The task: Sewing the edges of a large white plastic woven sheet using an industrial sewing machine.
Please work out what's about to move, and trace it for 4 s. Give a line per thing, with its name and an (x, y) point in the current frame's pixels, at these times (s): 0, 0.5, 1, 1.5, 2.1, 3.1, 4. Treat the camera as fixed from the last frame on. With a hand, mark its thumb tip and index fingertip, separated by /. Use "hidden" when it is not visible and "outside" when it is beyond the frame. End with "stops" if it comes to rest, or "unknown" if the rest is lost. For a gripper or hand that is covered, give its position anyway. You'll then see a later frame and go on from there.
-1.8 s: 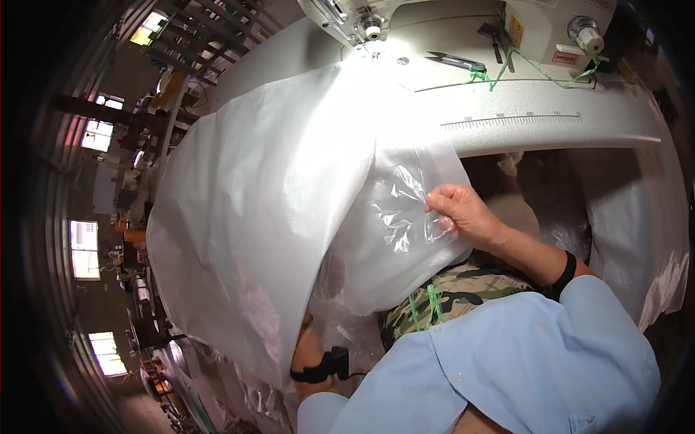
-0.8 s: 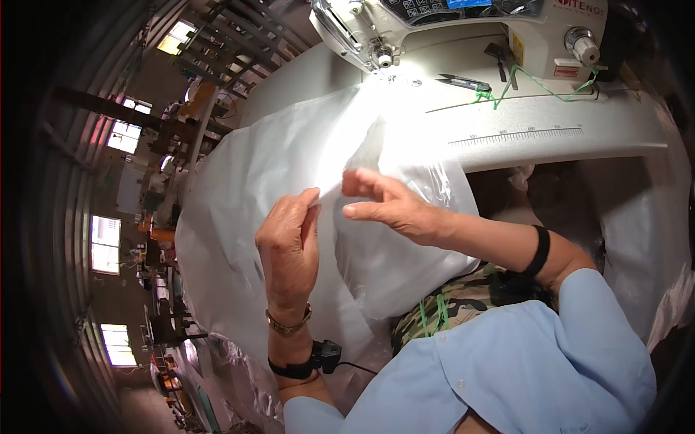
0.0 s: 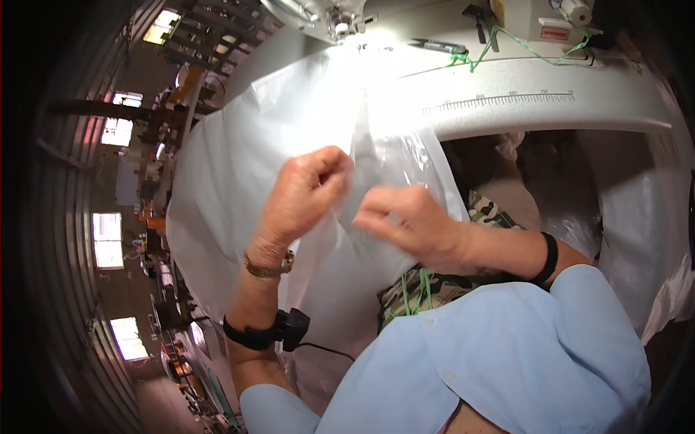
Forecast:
large white woven plastic sheet: (277, 190) (284, 224) (288, 243) (291, 249) (290, 218) (290, 182) (283, 193)
clear plastic liner: (407, 163) (420, 161) (418, 158) (416, 161) (397, 175) (374, 188) hidden
left hand: (343, 173)/(342, 176) (361, 169)/(366, 164) (352, 167)/(359, 159) (361, 164)/(366, 159) (383, 177)/(382, 180) (365, 181)/(376, 182) (349, 175)/(357, 181)
right hand: (361, 223)/(373, 218) (432, 168)/(431, 156) (425, 173)/(427, 184) (422, 177)/(425, 189) (400, 198)/(409, 208) (373, 241)/(380, 234) (359, 199)/(354, 214)

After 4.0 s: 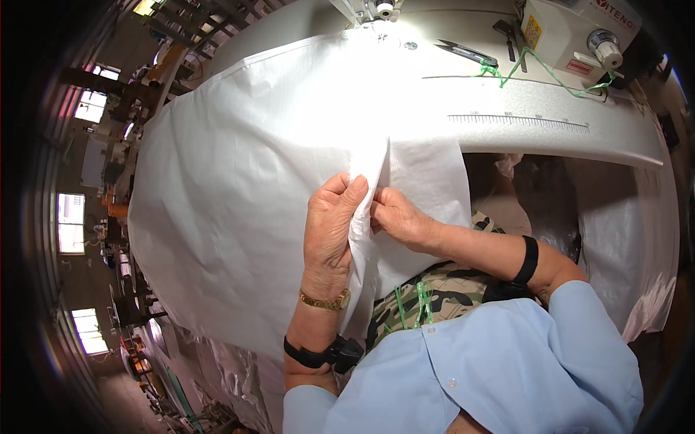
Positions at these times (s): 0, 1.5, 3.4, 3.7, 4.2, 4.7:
large white woven plastic sheet: (271, 190) (263, 206) (254, 171) (260, 180) (258, 187) (258, 197)
left hand: (359, 178)/(366, 185) (384, 173)/(389, 182) (354, 210)/(354, 210) (348, 208)/(351, 204) (350, 206)/(353, 195) (356, 208)/(357, 200)
right hand: (358, 204)/(349, 220) (424, 203)/(437, 212) (394, 139)/(397, 132) (401, 66)/(393, 58) (401, 88)/(386, 83) (400, 71)/(390, 67)

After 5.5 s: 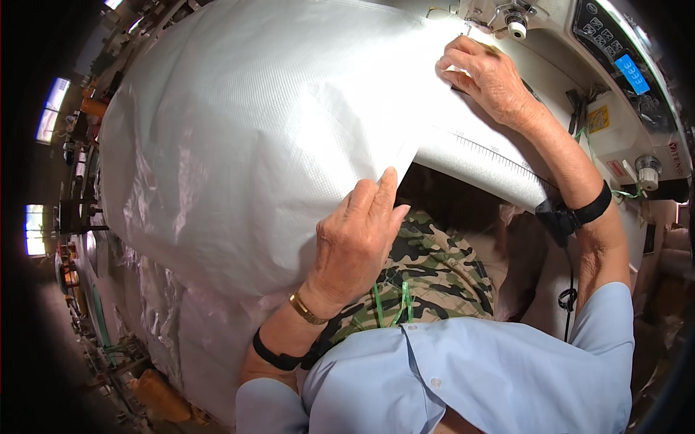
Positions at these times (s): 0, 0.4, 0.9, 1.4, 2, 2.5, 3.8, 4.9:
large white woven plastic sheet: (261, 136) (264, 136) (260, 138) (267, 135) (277, 138) (282, 138) (273, 120) (251, 126)
left hand: (392, 211)/(397, 169) (394, 192)/(388, 173) (371, 186)/(386, 165) (399, 192)/(409, 168) (419, 202)/(430, 177) (420, 198)/(429, 174) (432, 126)/(439, 127) (448, 310)/(453, 300)
right hand: (450, 75)/(451, 72) (464, 81)/(456, 74) (458, 73)/(456, 69) (461, 72)/(458, 67) (454, 86)/(470, 64) (452, 84)/(464, 73) (467, 77)/(457, 70) (463, 71)/(461, 66)

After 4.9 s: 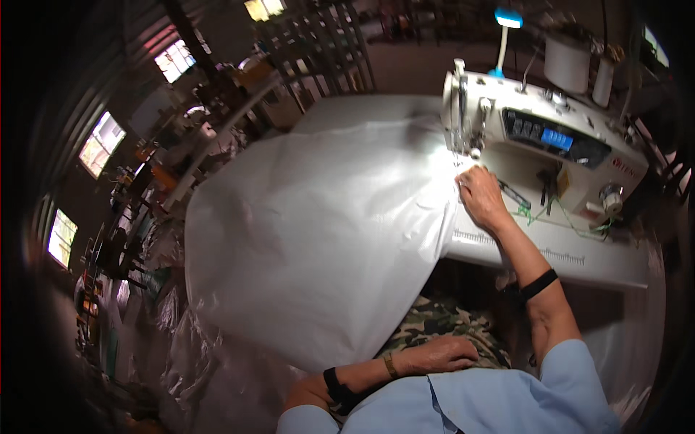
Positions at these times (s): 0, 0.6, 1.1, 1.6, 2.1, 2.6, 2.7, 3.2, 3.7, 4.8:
left hand: (470, 365)/(475, 358) (475, 364)/(481, 354) (476, 362)/(482, 353) (478, 331)/(489, 315) (521, 333)/(512, 310) (527, 330)/(516, 313) (532, 327)/(520, 311) (549, 286)/(541, 265) (548, 263)/(537, 229) (541, 295)/(542, 281)
right hand: (462, 186)/(461, 182) (467, 200)/(466, 191) (464, 202)/(465, 197) (465, 216)/(468, 210) (462, 237)/(466, 230) (463, 237)/(467, 229) (463, 236)/(467, 231) (455, 226)/(461, 226) (449, 229)/(453, 227) (455, 220)/(462, 217)

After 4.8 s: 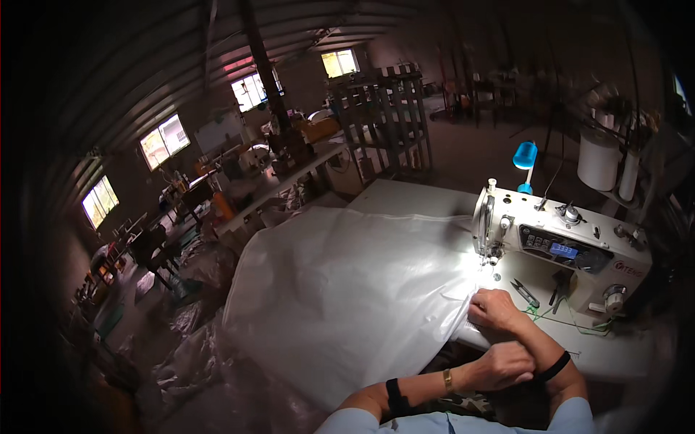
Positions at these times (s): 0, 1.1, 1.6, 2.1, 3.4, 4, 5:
large white woven plastic sheet: (347, 295) (347, 295) (347, 295) (347, 295) (367, 323) (390, 328) (364, 324)
left hand: (527, 379)/(530, 367) (500, 421)/(521, 398) (510, 403)/(524, 386) (454, 411)/(460, 407) (384, 260)/(384, 247) (382, 264)/(382, 253) (347, 390)/(347, 375)
right hand: (471, 310)/(477, 308) (425, 321)/(433, 324) (416, 347)/(417, 342) (462, 348)/(456, 358) (420, 363)/(424, 375) (494, 406)/(492, 414) (444, 340)/(444, 334)

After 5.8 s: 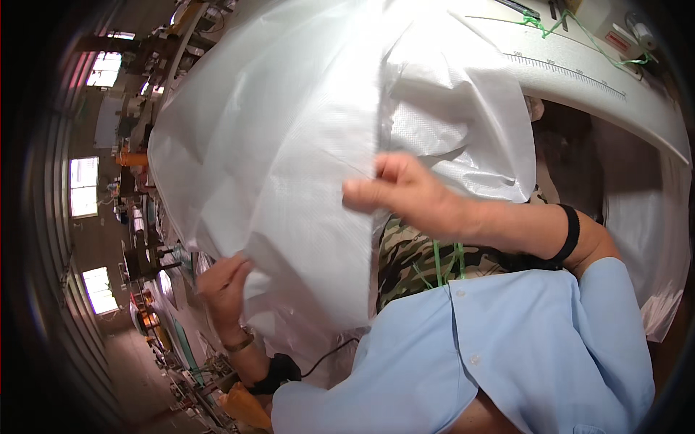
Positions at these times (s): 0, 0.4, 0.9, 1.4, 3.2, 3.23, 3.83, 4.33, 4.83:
large white woven plastic sheet: (315, 152) (322, 125) (307, 132) (290, 138) (331, 138) (333, 138) (322, 147) (326, 123) (305, 138)
clear plastic liner: hidden hidden (374, 158) (381, 137) (432, 174) (432, 174) (423, 191) (412, 218) (417, 229)
left hand: (250, 265)/(241, 254) (348, 199)/(343, 170) (243, 99)/(248, 97) (258, 109)/(259, 102) (415, 192)/(419, 193) (415, 191)/(418, 193) (392, 176)/(396, 186) (394, 180)/(398, 182) (410, 168)/(410, 174)
right hand: (342, 183)/(348, 200) (326, 258)/(337, 248) (442, 13)/(431, 21) (428, 58)/(408, 75) (425, 279)/(438, 273) (425, 280)/(438, 274) (435, 157)/(428, 171) (413, 171)/(404, 166) (518, 156)/(520, 164)

